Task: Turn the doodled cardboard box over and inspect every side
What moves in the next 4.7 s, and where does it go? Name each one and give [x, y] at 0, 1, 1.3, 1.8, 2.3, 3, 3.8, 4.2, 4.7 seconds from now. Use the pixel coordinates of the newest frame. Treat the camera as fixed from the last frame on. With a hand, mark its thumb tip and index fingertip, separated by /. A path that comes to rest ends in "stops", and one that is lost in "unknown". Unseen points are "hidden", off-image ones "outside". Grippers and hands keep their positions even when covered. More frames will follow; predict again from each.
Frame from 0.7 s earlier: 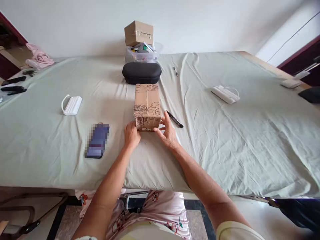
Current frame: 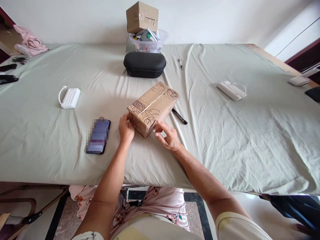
left hand: [129, 123]/[131, 115] [137, 122]/[134, 114] [140, 123]/[140, 116] [140, 122]/[140, 114] [143, 122]/[132, 109] [130, 114]/[127, 112] [140, 121]/[139, 110] [149, 125]/[148, 115] [147, 124]/[146, 114]
right hand: [156, 134]/[156, 120] [176, 114]/[178, 111] [152, 132]/[147, 123] [172, 116]/[182, 101] [164, 119]/[168, 113] [174, 117]/[172, 112] [151, 134]/[149, 122] [155, 130]/[152, 117] [172, 116]/[172, 108]

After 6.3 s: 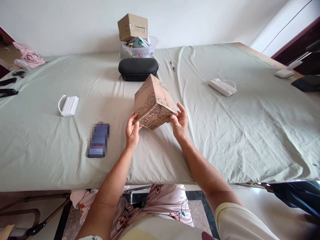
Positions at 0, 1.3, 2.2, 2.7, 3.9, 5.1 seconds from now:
doodled cardboard box: [154, 103] [141, 102] [151, 105] [150, 106] [145, 111] [146, 110]
left hand: [138, 121]/[137, 114] [142, 124]/[136, 124] [150, 126]/[131, 110] [142, 122]/[129, 108] [125, 116]/[125, 110] [150, 129]/[140, 115]
right hand: [171, 115]/[175, 103] [155, 123]/[156, 114] [148, 132]/[149, 134] [160, 119]/[160, 118] [165, 118]/[165, 118] [154, 127]/[150, 121]

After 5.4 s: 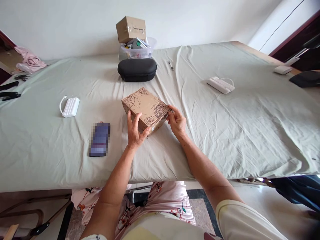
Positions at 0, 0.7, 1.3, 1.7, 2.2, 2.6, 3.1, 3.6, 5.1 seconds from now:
doodled cardboard box: [146, 110] [146, 107] [147, 104] [146, 106] [145, 105] [147, 102] [143, 102] [141, 104] [145, 105]
left hand: [150, 127]/[140, 113] [147, 124]/[140, 112] [141, 128]/[138, 124] [148, 126]/[137, 123] [144, 123]/[135, 121] [136, 121]/[136, 122] [129, 120]/[127, 119] [124, 121]/[123, 119] [135, 123]/[137, 118]
right hand: [168, 111]/[166, 106] [164, 113]/[163, 112] [162, 121]/[162, 121] [150, 124]/[162, 121] [156, 121]/[160, 121] [161, 120]/[159, 120] [153, 127]/[149, 127] [150, 133]/[148, 135] [163, 118]/[160, 111]

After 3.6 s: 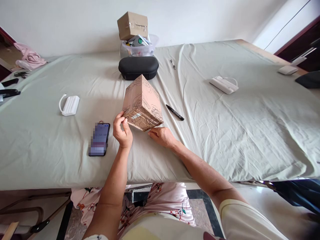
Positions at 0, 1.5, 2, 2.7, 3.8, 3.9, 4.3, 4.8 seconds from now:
doodled cardboard box: [142, 103] [146, 104] [141, 103] [149, 106] [146, 106] [146, 106] [148, 106] [146, 108]
left hand: [125, 120]/[124, 118] [136, 123]/[138, 118] [131, 121]/[130, 120] [132, 124]/[131, 122] [149, 126]/[145, 119] [148, 125]/[145, 119] [139, 125]/[144, 122] [129, 123]/[132, 121]
right hand: [150, 133]/[149, 135] [165, 119]/[162, 111] [157, 119]/[159, 118] [163, 118]/[161, 118] [151, 131]/[145, 119] [151, 131]/[145, 119] [157, 123]/[155, 110] [169, 111]/[167, 112]

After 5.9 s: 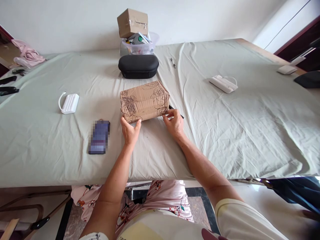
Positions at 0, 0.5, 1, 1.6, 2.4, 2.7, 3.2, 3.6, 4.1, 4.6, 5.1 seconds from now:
doodled cardboard box: [145, 102] [144, 104] [145, 101] [149, 106] [148, 103] [149, 104] [149, 104] [150, 104] [153, 103] stops
black marker pen: [175, 111] [175, 111] [175, 111] [175, 111] [175, 111] [175, 111] [174, 110] [189, 101] [146, 121] [147, 130] [147, 131]
left hand: [138, 120]/[125, 115] [147, 120]/[121, 114] [131, 118]/[119, 111] [130, 118]/[125, 111] [134, 124]/[130, 121] [134, 124]/[130, 120] [129, 126]/[128, 123] [134, 122]/[129, 121] [137, 123]/[134, 122] stops
right hand: [162, 116]/[167, 114] [151, 119]/[166, 114] [169, 111]/[169, 112] [171, 111]/[171, 106] [164, 118]/[165, 114] [167, 119]/[165, 114] [176, 115]/[171, 112] [180, 107]/[185, 100] [154, 130]/[144, 129] [144, 140]/[140, 133] [142, 135]/[140, 132]

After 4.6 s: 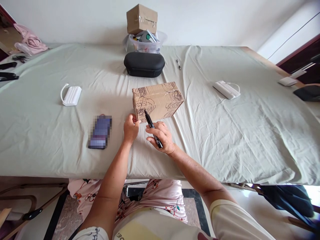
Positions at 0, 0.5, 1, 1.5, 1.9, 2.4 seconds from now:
black marker pen: [153, 128] [150, 129] [184, 111] [180, 108] [178, 110] hidden
left hand: [138, 121]/[137, 119] [137, 121]/[137, 120] [138, 121]/[136, 120] [138, 121]/[135, 120] [133, 119]/[127, 108] [140, 117]/[132, 104]
right hand: [147, 139]/[144, 131] [144, 133]/[142, 130] [172, 120]/[179, 105] [173, 116]/[174, 112] [180, 110]/[183, 100] [176, 110]/[181, 99]

